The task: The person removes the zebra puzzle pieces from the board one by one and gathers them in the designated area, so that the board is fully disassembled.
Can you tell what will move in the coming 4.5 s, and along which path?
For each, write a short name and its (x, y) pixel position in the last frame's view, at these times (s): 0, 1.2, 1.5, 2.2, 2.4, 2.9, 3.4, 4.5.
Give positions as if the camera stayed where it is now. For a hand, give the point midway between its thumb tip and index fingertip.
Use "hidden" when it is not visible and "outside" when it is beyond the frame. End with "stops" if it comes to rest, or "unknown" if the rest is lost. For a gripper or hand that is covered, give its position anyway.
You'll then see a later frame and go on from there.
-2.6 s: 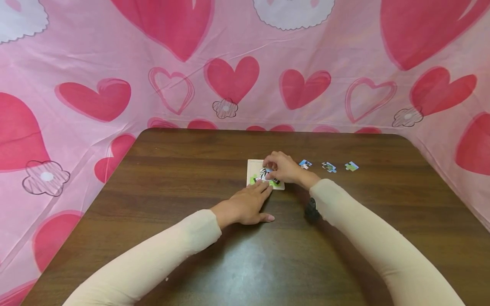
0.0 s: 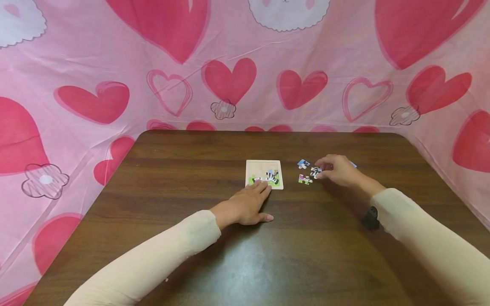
blue and green striped puzzle piece: (273, 174) (273, 174) (273, 174) (273, 174) (272, 174) (271, 174) (272, 173) (280, 164)
right hand: (318, 171) (302, 171) (287, 169) (273, 171) (271, 174) (270, 176) (270, 175) (280, 165)

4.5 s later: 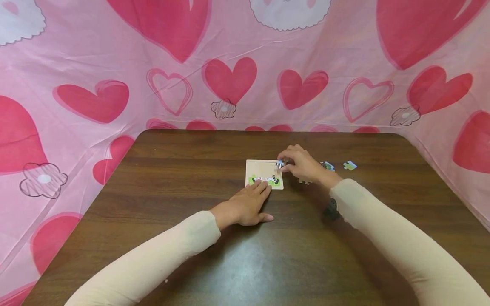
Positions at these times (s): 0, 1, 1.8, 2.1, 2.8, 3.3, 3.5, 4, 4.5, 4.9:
blue and green striped puzzle piece: (280, 164) (329, 167) (341, 178) stops
right hand: (280, 165) (329, 169) (343, 179) (342, 178) (330, 170) (315, 168) (305, 167) (286, 167) (271, 167) (259, 174)

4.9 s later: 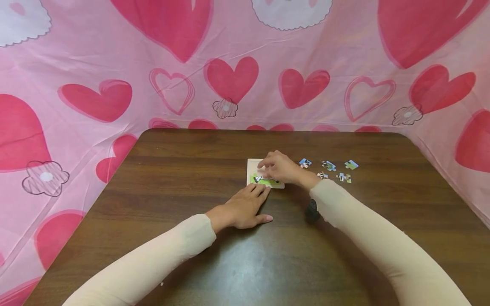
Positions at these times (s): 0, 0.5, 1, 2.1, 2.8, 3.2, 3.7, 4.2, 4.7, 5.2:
green corner puzzle piece: (255, 179) (255, 179) (256, 178) (277, 171) (305, 177) (313, 192) (313, 194) stops
right hand: (260, 172) (255, 177) (257, 177) (278, 168) (308, 174) (315, 188) (313, 188) (298, 176) (278, 171) (266, 173)

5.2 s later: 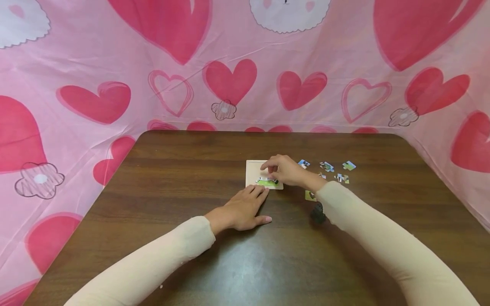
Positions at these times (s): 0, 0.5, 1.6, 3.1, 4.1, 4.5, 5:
green and white edge puzzle piece: (264, 182) (263, 182) (263, 181) (263, 181) (300, 174) (319, 181) (328, 196)
right hand: (265, 174) (262, 180) (263, 182) (265, 181) (301, 175) (322, 181) (330, 195)

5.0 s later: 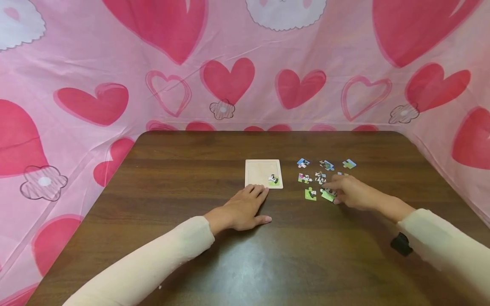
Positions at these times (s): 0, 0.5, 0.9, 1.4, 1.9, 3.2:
green striped corner puzzle piece: (273, 180) (273, 180) (273, 180) (273, 180) (274, 181) (304, 173)
right hand: (330, 194) (312, 177) (285, 173) (273, 179) (273, 184) (303, 175)

